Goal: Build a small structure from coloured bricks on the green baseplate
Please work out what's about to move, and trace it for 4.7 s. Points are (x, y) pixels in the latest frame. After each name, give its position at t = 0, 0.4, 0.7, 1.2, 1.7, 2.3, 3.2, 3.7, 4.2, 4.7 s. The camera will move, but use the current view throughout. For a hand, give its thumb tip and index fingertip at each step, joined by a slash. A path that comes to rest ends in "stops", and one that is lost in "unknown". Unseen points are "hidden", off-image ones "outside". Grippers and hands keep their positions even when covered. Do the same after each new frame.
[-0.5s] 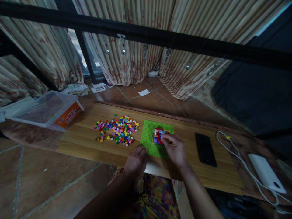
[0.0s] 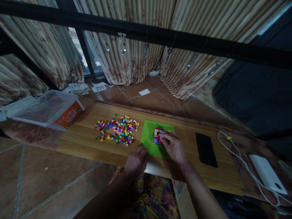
small white brick: hidden hidden hidden hidden hidden hidden hidden (141, 136) (168, 146) (159, 137)
right hand: (162, 138)/(158, 136) (162, 139)/(159, 135) (165, 142)/(160, 139) (165, 143)/(159, 139) (166, 143)/(161, 138) (149, 143)/(144, 142) (135, 139)/(133, 141) (144, 138)/(140, 138) (171, 147)/(168, 146) (160, 139)/(157, 139)

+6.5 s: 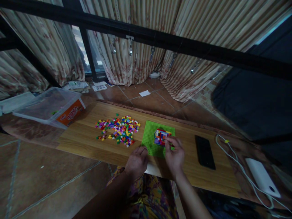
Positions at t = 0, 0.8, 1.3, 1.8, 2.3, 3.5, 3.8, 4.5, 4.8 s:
small red brick: hidden hidden hidden (133, 142) (139, 143) (156, 138) (156, 138) (157, 138) hidden
right hand: (167, 140)/(164, 139) (161, 144)/(158, 138) (154, 144)/(150, 141) (135, 143)/(132, 143) (140, 143)/(138, 144) (158, 139)/(156, 138) stops

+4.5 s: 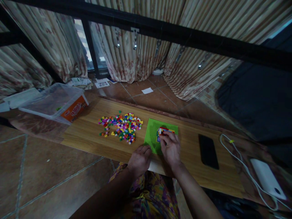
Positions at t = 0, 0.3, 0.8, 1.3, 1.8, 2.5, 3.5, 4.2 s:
small red-orange brick: hidden hidden hidden (134, 141) (143, 139) (149, 151) (163, 141) (160, 136)
right hand: (162, 138)/(158, 138) (163, 138)/(159, 137) (155, 143)/(151, 142) (135, 142)/(135, 142) (142, 139)/(141, 140) (150, 153)/(147, 153) (164, 140)/(162, 141) (162, 138)/(161, 139)

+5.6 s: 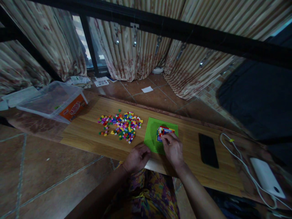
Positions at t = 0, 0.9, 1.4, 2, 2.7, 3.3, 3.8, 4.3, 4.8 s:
left hand: (149, 154)/(150, 157) (150, 157)/(152, 158) (150, 157)/(151, 159) (151, 159)/(151, 160) (146, 148)/(146, 149) (147, 148)/(147, 149) stops
right hand: (163, 137)/(160, 140) (151, 141)/(147, 141) (139, 134)/(133, 133) (137, 137)/(134, 136) (152, 148)/(149, 148) (147, 149)/(147, 149) (148, 149)/(148, 153) (148, 150)/(149, 154) (151, 149)/(151, 151)

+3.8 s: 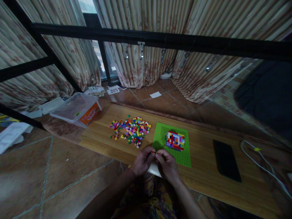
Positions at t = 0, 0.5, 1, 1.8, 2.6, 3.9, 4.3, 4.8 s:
left hand: (156, 154)/(156, 157) (156, 155)/(156, 158) (156, 154)/(156, 156) (157, 155)/(156, 157) (159, 158)/(161, 158) (155, 160)/(158, 160) (156, 160)/(159, 162) (156, 163)/(159, 165)
right hand: (156, 154)/(156, 158) (157, 155)/(157, 159) (160, 154)/(159, 156) (157, 151)/(158, 159) (160, 152)/(157, 155) (146, 138)/(143, 138) (144, 140)/(140, 138) (142, 143)/(140, 143)

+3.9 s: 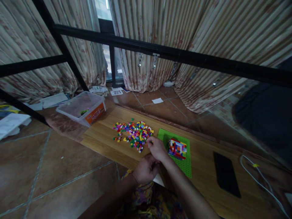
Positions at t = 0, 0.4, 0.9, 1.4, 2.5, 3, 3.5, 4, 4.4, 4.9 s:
left hand: (157, 166)/(159, 166) (157, 167)/(161, 169) (157, 169)/(160, 172) (157, 172)/(160, 173) (158, 172)/(161, 172) (160, 163)/(158, 168) (161, 163)/(159, 166) (161, 165)/(158, 166) (161, 166)/(159, 171) (162, 165)/(161, 166)
right hand: (149, 143)/(145, 143) (147, 145)/(143, 142) (145, 148)/(143, 148) (142, 152)/(142, 150) (147, 148)/(146, 150) (159, 165)/(156, 166) (159, 164)/(158, 166) (161, 163)/(158, 164) (161, 163)/(158, 167) (165, 166)/(162, 164)

